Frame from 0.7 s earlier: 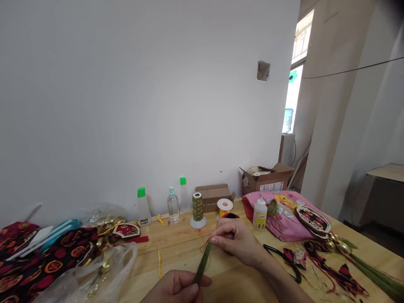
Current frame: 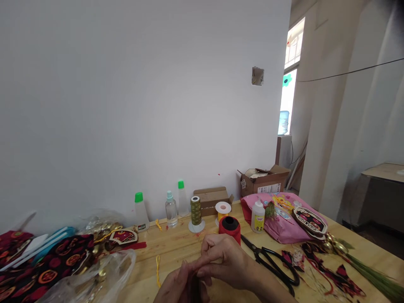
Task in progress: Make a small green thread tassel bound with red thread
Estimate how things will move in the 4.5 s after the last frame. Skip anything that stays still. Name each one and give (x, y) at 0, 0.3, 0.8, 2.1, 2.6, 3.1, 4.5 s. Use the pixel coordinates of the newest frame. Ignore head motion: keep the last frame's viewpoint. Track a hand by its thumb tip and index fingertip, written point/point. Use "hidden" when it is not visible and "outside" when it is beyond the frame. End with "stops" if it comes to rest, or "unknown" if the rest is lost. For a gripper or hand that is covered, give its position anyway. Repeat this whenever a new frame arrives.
green thread tassel with red thread: (194, 286) (197, 272) (196, 271) (190, 259) (191, 259) (190, 258) (189, 278)
right hand: (198, 275)/(191, 270) (199, 272)/(193, 267) (202, 261)/(199, 265) (195, 262)/(189, 274) (196, 261)/(195, 274) stops

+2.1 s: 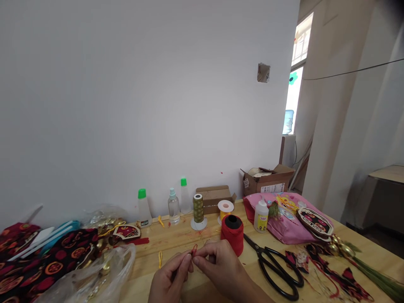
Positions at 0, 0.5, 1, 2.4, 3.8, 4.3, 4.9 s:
green thread tassel with red thread: (192, 256) (193, 256) (192, 255) (191, 275) (185, 272) (194, 266) (196, 270)
left hand: (193, 256)/(193, 273) (198, 260)/(201, 261) (195, 259)/(198, 259) (198, 261)/(204, 264) (188, 251)/(195, 268) (194, 260)/(195, 279) (197, 261)/(200, 280)
right hand: (197, 260)/(191, 271) (199, 259)/(197, 271) (198, 258)/(193, 271) (197, 256)/(196, 272) (194, 261)/(190, 262) (196, 255)/(197, 265) (201, 246)/(200, 254)

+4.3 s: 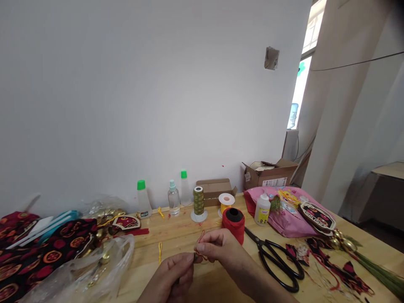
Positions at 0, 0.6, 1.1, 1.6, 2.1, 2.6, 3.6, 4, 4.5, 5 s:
green thread tassel with red thread: (194, 258) (196, 263) (194, 260) (196, 258) (194, 255) (193, 252) (190, 271) (192, 261) (192, 259) (191, 252)
left hand: (194, 253)/(195, 271) (197, 254)/(200, 271) (195, 252)/(197, 272) (197, 251)/(195, 276) (194, 249)/(195, 268) (193, 248)/(198, 264) (181, 240)/(198, 274) (192, 251)/(197, 274) unknown
right hand: (196, 248)/(198, 257) (202, 239)/(200, 246) (195, 254)/(194, 263) (198, 255)/(196, 263) (194, 254)/(191, 246) (194, 249)/(193, 254) (199, 251)/(197, 258) (197, 257)/(194, 262) (199, 256)/(197, 261) (199, 242)/(190, 245)

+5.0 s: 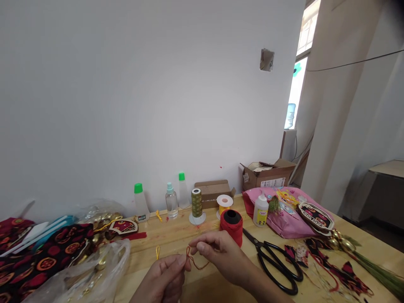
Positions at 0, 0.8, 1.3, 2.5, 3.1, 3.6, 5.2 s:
left hand: (184, 255)/(187, 274) (187, 256)/(190, 274) (184, 253)/(187, 270) (186, 251)/(189, 275) (196, 256)/(199, 268) (194, 256)/(198, 274) (193, 263)/(197, 248)
right hand: (195, 246)/(187, 249) (190, 251)/(192, 259) (190, 245)/(188, 254) (189, 246)/(188, 258) (190, 249)/(190, 260) (190, 251)/(187, 253) (192, 248)/(193, 256)

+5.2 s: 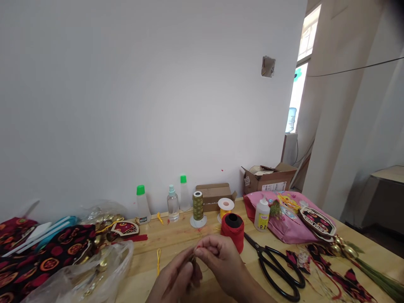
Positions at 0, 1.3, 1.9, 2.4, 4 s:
green thread tassel with red thread: (193, 266) (184, 253) (191, 263) (191, 262) (196, 264)
left hand: (195, 265)/(199, 251) (187, 254)/(185, 274) (192, 269)/(195, 286) (192, 264)/(195, 280) (200, 263)/(199, 286)
right hand: (194, 250)/(195, 259) (197, 261)/(198, 266) (191, 260)/(191, 261) (199, 263)/(192, 270) (199, 258)/(197, 259)

